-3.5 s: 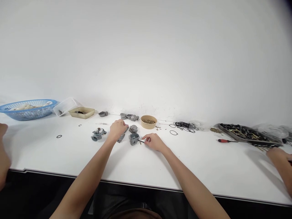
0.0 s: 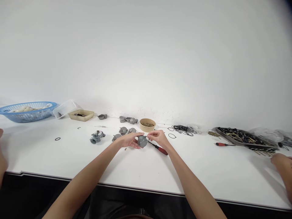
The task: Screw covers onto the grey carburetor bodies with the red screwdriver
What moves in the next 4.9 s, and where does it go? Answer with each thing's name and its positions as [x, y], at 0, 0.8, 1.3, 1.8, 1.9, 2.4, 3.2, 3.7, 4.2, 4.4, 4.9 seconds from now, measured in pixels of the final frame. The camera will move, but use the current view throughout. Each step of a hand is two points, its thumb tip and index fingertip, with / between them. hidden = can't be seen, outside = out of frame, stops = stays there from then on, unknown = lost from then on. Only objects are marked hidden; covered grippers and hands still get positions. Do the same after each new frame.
grey carburetor cover: [142, 142] [142, 142] [141, 142] [141, 142] [141, 141] [145, 144] [148, 141] [151, 135] stops
left hand: [145, 133]/[144, 141] [145, 134]/[143, 143] [145, 133]/[144, 143] [144, 130]/[144, 145] [143, 130]/[144, 144] [132, 148]/[130, 145] [135, 147]/[140, 145] [150, 148]/[150, 145] [150, 143]/[150, 141] [150, 142]/[148, 141] [150, 141]/[146, 139]
right hand: [147, 136]/[147, 137] [146, 138]/[147, 139] [145, 138]/[144, 139] [144, 137]/[142, 139] [145, 137]/[143, 140] [144, 139]/[145, 139] [148, 137]/[148, 138] [152, 129]/[154, 130] stops

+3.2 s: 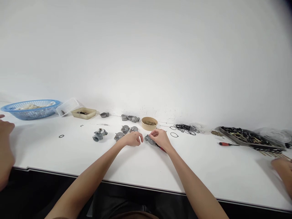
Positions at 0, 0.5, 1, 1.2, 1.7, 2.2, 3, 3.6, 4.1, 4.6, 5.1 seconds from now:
grey carburetor cover: [150, 139] [153, 134] [154, 132] [153, 132] [153, 133] [153, 133] [153, 132] [152, 130] [151, 129] [151, 128] [149, 128]
left hand: [137, 145]/[142, 144] [152, 147]/[152, 143] [153, 141]/[152, 140] [153, 141]/[150, 139] [153, 139]/[148, 138] [152, 139]/[148, 136] [153, 139]/[153, 136] [151, 135]/[150, 132] [149, 132]/[149, 130] [148, 129]/[149, 128] [145, 126]/[147, 124]
right hand: [150, 135]/[151, 137] [155, 128]/[156, 129] [157, 126]/[157, 128] [156, 127]/[157, 127] [156, 127]/[156, 128] [154, 127]/[155, 128] [155, 126]/[155, 127] [156, 126]/[156, 126] [156, 125]/[156, 125] [155, 126]/[154, 126] [152, 128]/[151, 126]

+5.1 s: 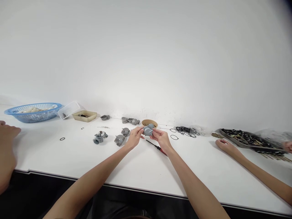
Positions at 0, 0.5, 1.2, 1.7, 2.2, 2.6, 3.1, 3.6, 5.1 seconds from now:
left hand: [145, 129]/[147, 127] [146, 130]/[146, 128] [145, 128]/[145, 127] [148, 133]/[148, 131] [147, 132]/[146, 130] [151, 135]/[150, 133] [150, 136]/[149, 134] [150, 140]/[150, 138] [110, 135]/[106, 129]
right hand: [152, 131]/[151, 129] [153, 130]/[151, 129] [153, 130]/[151, 128] [154, 128]/[152, 130] [153, 128]/[152, 127] [152, 129]/[150, 129] [148, 134]/[149, 125] [148, 137]/[147, 128] [150, 133]/[152, 130]

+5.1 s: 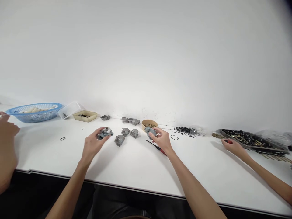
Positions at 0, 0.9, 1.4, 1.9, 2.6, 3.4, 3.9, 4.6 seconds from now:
grey carburetor cover: [151, 132] [140, 146] [138, 147] [137, 148] [137, 150] [138, 152] [137, 154] [138, 155]
grey carburetor body: [104, 133] [135, 155] [134, 155] [135, 155] [135, 156] [138, 160] [138, 162] [138, 163]
red-handled screwdriver: [159, 148] [159, 148] [159, 148] [159, 148] [159, 148] [159, 150] [151, 127] [142, 136]
left hand: [110, 135]/[106, 129] [140, 159]/[137, 151] [139, 159]/[136, 153] [139, 160]/[134, 151] [139, 158]/[134, 139] [133, 154]/[140, 148] [139, 159]/[141, 153] [141, 162]/[142, 151]
right hand: [150, 133]/[151, 130] [138, 147]/[141, 146] [135, 149]/[140, 149] [134, 150]/[142, 148] [137, 145]/[144, 149] [165, 155]/[160, 149] [156, 122]/[153, 123] [147, 127]/[145, 130]

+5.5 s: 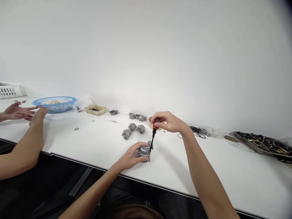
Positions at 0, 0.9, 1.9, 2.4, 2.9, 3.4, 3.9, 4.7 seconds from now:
right hand: [155, 125]/[153, 125] [153, 132]/[143, 125] [149, 131]/[143, 125] [152, 130]/[143, 122] [151, 130]/[143, 122] [150, 132]/[144, 126] [149, 131]/[144, 122] [151, 133]/[145, 124]

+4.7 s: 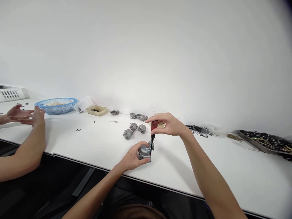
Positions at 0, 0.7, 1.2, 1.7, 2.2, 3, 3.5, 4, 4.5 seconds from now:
right hand: [152, 133]/[145, 124] [153, 132]/[143, 122] [154, 132]/[143, 121] [151, 133]/[144, 122] [151, 132]/[145, 123] [155, 132]/[145, 125] [152, 132]/[146, 125] [155, 136]/[148, 130] [152, 138]/[154, 134]

